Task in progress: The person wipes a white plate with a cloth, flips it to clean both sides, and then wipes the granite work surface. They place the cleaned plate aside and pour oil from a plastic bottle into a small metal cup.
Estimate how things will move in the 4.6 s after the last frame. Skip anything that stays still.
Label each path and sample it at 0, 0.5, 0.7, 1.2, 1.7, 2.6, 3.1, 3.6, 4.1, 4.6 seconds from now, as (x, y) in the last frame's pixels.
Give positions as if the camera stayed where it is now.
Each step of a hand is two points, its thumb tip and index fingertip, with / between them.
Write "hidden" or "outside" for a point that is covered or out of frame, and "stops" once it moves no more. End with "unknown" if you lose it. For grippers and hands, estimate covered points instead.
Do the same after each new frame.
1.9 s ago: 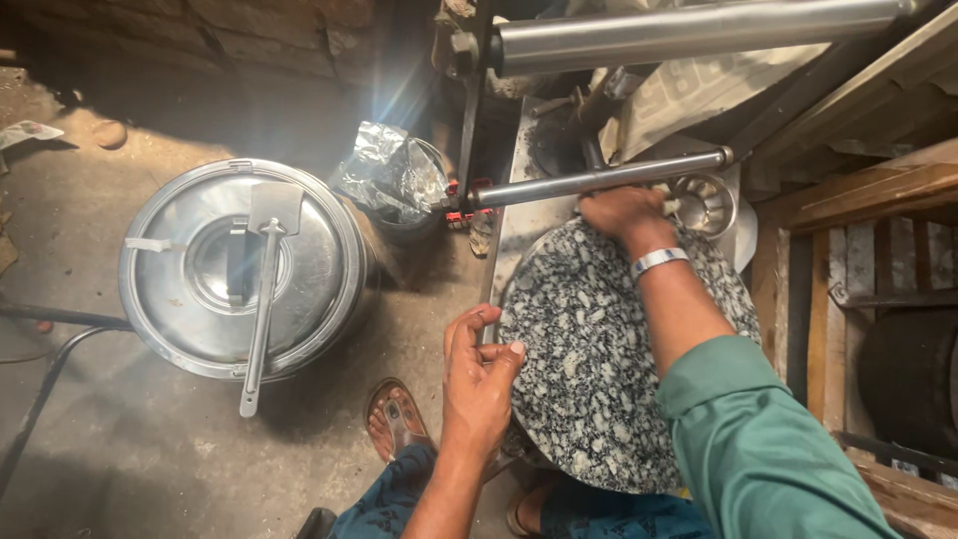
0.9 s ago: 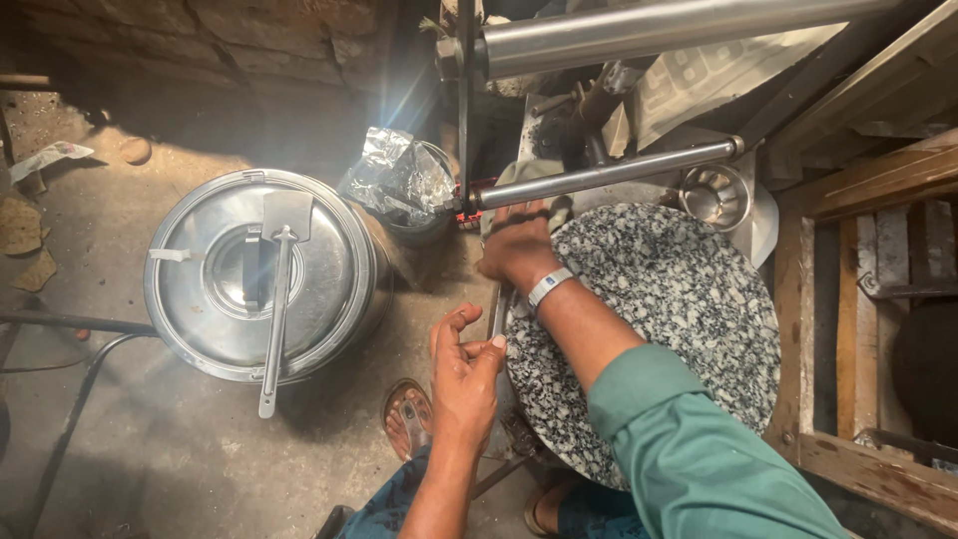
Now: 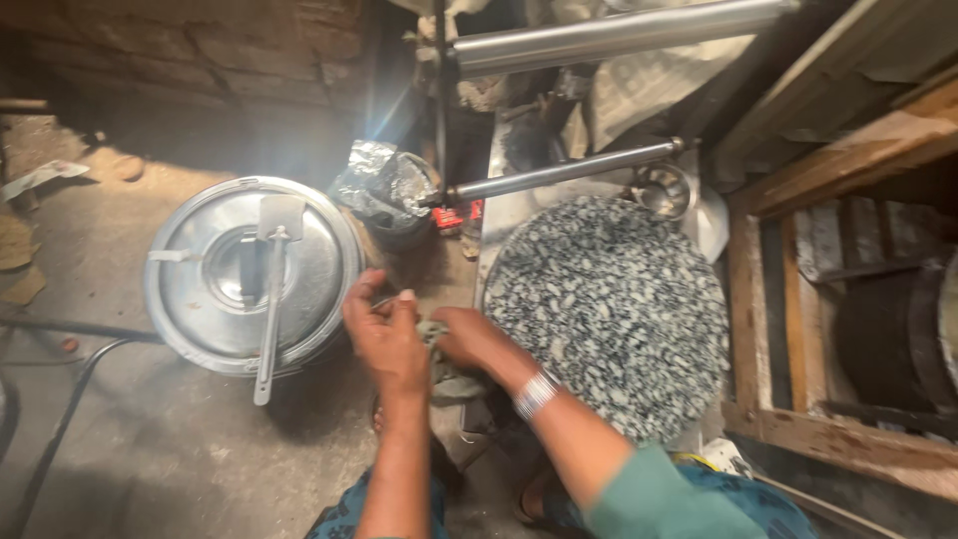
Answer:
grey-green cloth: (446, 367) (708, 331) (673, 291) (669, 314) (655, 312) (611, 198) (577, 204) (561, 194) (664, 181) (695, 228)
small steel cup: (660, 192) (660, 192) (660, 192) (666, 201) (689, 204) (552, 348) (553, 352) (563, 349) (560, 339) (551, 314)
left hand: (407, 298)/(382, 274) (525, 302)/(522, 285) (617, 236)/(608, 215) (646, 196)/(627, 187) (660, 193)/(651, 177) (513, 351)/(500, 327) (512, 357)/(502, 333) (523, 352)/(514, 331) (520, 340)/(510, 322) (512, 318)/(500, 302)
right hand: (438, 335)/(427, 315) (746, 328)/(742, 290) (680, 340)/(670, 297) (672, 361)/(644, 324) (665, 356)/(647, 330) (633, 199)/(621, 187) (614, 214)/(593, 202) (579, 196)/(573, 165) (648, 183)/(653, 165) (698, 280)/(685, 259)

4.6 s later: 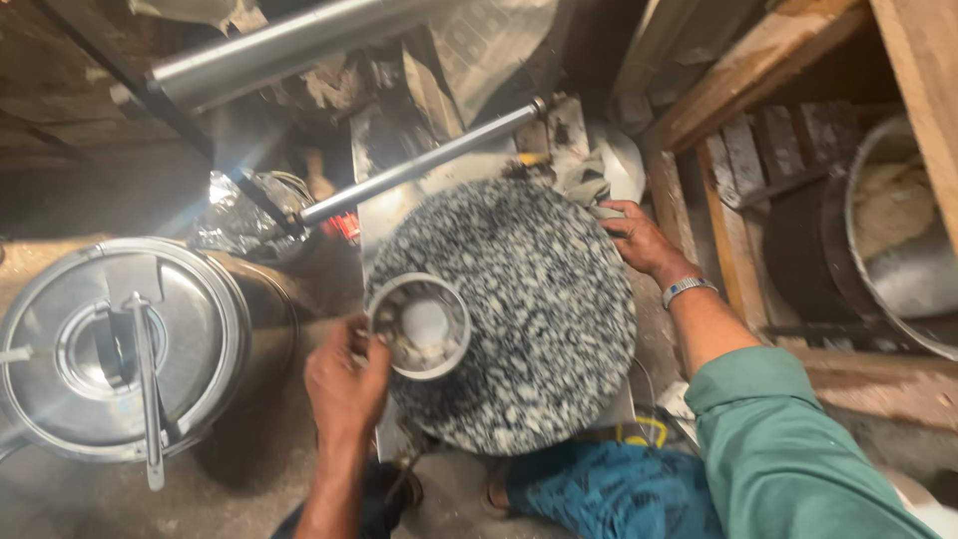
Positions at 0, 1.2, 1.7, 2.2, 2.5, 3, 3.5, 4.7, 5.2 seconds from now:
grey-green cloth: (584, 183) (452, 476) (391, 531) outside outside outside outside (401, 468) (433, 479)
small steel cup: (419, 325) (283, 370) (288, 379) (320, 384) (349, 385) (392, 465) (232, 459) (320, 488) (465, 501)
left hand: (379, 338)/(366, 323) (267, 375)/(260, 355) (274, 371)/(265, 353) (299, 367)/(288, 344) (318, 369)/(308, 346) (354, 447)/(341, 421) (224, 460)/(215, 434) (305, 449)/(294, 417) (426, 459)/(420, 420)
right hand: (599, 237)/(581, 218) (474, 473)/(477, 444) (446, 531)/(410, 501) outside/(380, 526) outside outside/(496, 522) outside/(360, 536) (466, 495)/(457, 454) (511, 460)/(514, 411)

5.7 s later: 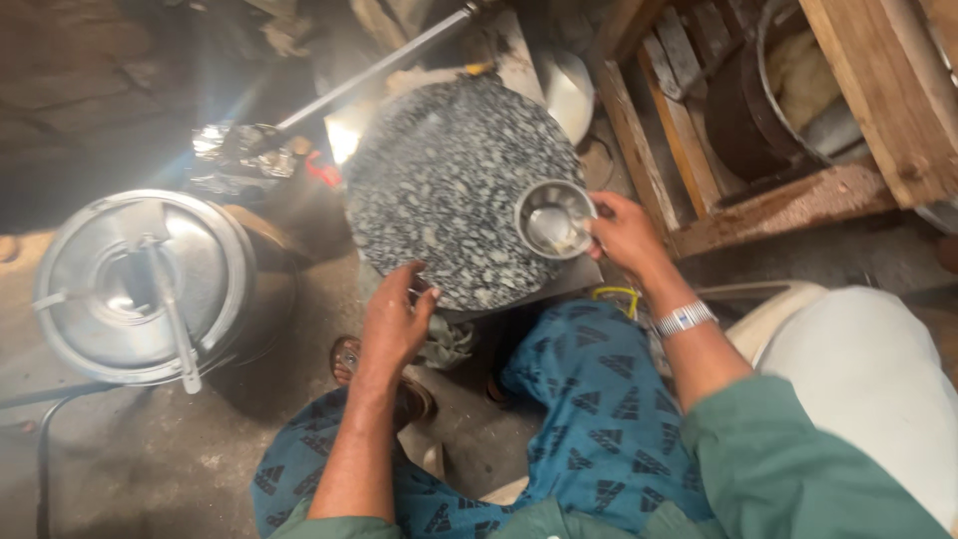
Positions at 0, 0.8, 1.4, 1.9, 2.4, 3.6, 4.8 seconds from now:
plastic oil bottle with yellow handle: (614, 301) (609, 319) (620, 316) (665, 302) (611, 301) (441, 289) (406, 247)
yellow bottle cap: hidden (607, 325) (623, 320) (733, 281) (808, 230) (543, 220) (580, 243)
left hand: (436, 290)/(422, 263) (431, 279)/(421, 256) (420, 281)/(408, 256) (457, 287)/(445, 256) (457, 280)/(499, 247) (366, 281)/(419, 254) (306, 293)/(345, 259)
right hand: (583, 221)/(579, 198) (597, 338)/(607, 309) (611, 327)/(627, 309) (707, 300)/(734, 264) (766, 268)/(785, 199) (540, 251)/(533, 203) (579, 259)/(574, 229)

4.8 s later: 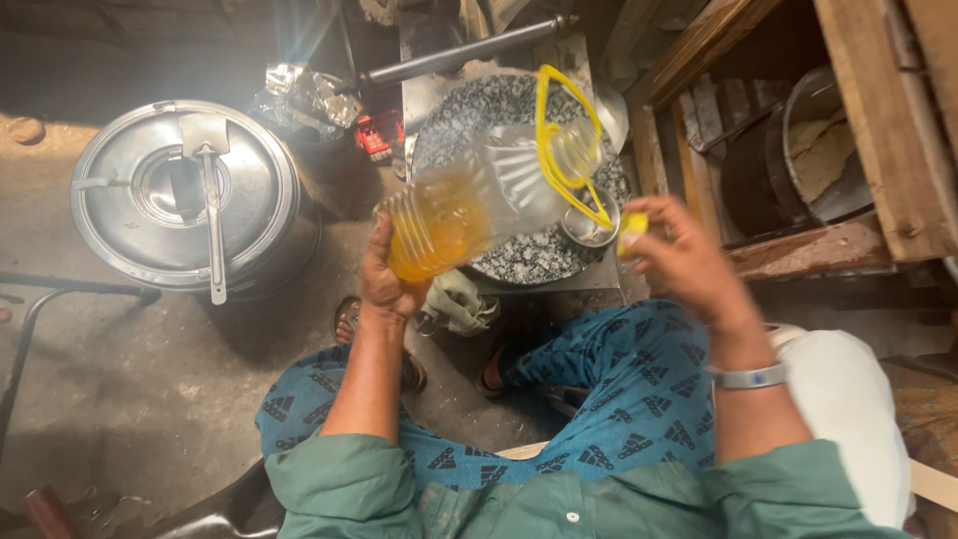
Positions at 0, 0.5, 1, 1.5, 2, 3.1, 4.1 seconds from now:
small steel cup: (590, 220) (590, 220) (596, 191) (587, 176) (589, 180) (564, 203) (562, 207)
plastic oil bottle with yellow handle: (482, 199) (460, 217) (442, 216) (426, 207) (429, 214) (434, 222) (433, 224)
yellow bottle cap: (633, 229) (621, 229) (624, 213) (626, 195) (625, 196) (598, 207) (595, 210)
left hand: (379, 220)/(417, 200) (369, 227)/(391, 204) (361, 228)/(370, 201) (353, 210)/(353, 186) (358, 213)/(351, 188) (379, 217)/(346, 183) (381, 219)/(347, 183)
right hand: (631, 241)/(629, 216) (615, 222)/(621, 220) (612, 203)/(615, 185) (600, 190)/(602, 163) (600, 194)/(596, 168) (575, 215)/(570, 191) (574, 218)/(567, 195)

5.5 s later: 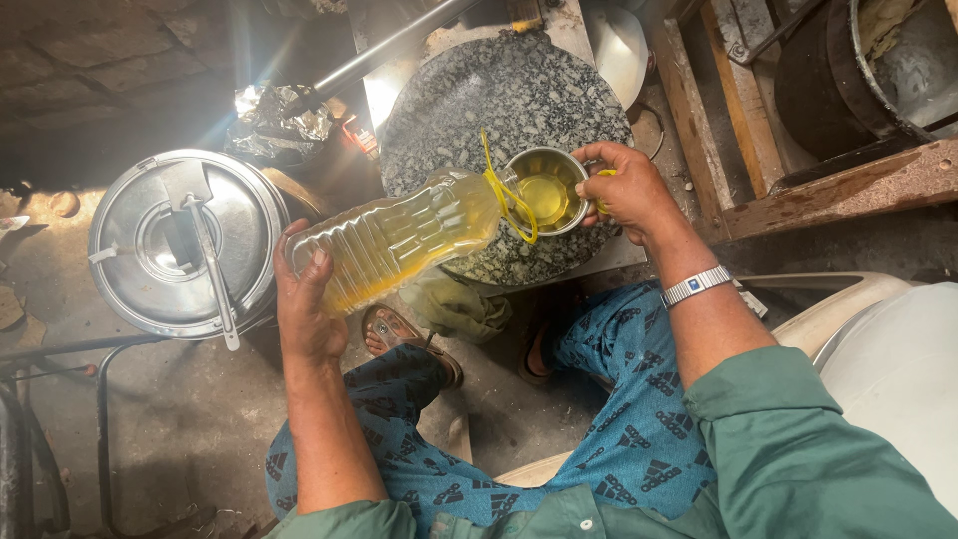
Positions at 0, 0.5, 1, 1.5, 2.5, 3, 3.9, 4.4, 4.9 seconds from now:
small steel cup: (545, 192) (546, 190) (547, 191) (554, 180) (586, 183) (578, 205) stops
plastic oil bottle with yellow handle: (401, 240) (397, 239) (398, 238) (405, 227) (402, 194) (431, 195) (435, 229) (456, 228) (432, 224)
yellow bottle cap: (605, 175) (606, 173) (607, 173) (615, 167) (636, 198) (670, 170) (547, 149) (564, 137) (553, 135)
left hand: (326, 256)/(302, 222) (327, 259)/(296, 221) (331, 257)/(298, 219) (324, 249)/(315, 221) (291, 250)/(333, 206) (319, 240)/(356, 206) (338, 240)/(384, 217) (354, 242)/(399, 217) (340, 254)/(357, 208)
right hand: (578, 187)/(569, 160) (578, 186)/(569, 161) (579, 188)/(569, 161) (585, 179)/(579, 153) (616, 181)/(615, 158) (654, 141)/(659, 128) (559, 172)/(549, 137) (555, 147)/(583, 132) (560, 152)/(580, 123)

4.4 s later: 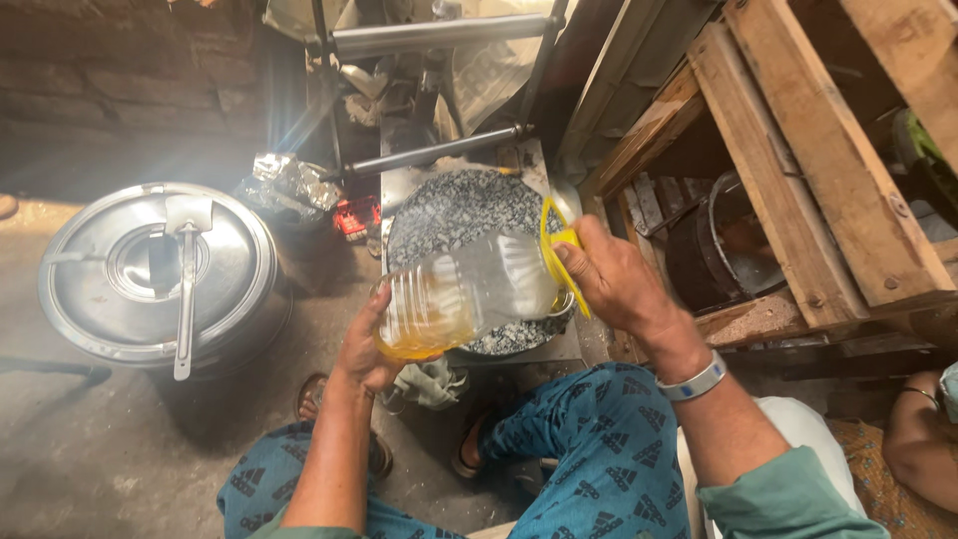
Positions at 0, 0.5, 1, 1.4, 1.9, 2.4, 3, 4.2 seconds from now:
plastic oil bottle with yellow handle: (470, 292) (457, 284) (476, 298) (470, 295) (502, 280) (713, 346) (631, 355) (619, 366)
yellow bottle cap: (566, 241) (564, 237) (586, 251) (583, 249) (598, 225) (819, 289) (660, 337) (623, 360)
left hand: (380, 289)/(414, 280) (369, 295)/(384, 265) (385, 301)/(428, 288) (380, 311)/(402, 272) (394, 299)/(441, 272) (450, 330)/(481, 285) (370, 284)/(387, 264) (394, 332)/(379, 312)
right hand: (561, 245)/(573, 243) (567, 247)/(575, 236) (583, 246)/(587, 232) (583, 243)/(583, 230) (590, 341)/(594, 290) (870, 297)/(845, 301) (654, 336)/(660, 331) (634, 315)/(643, 288)

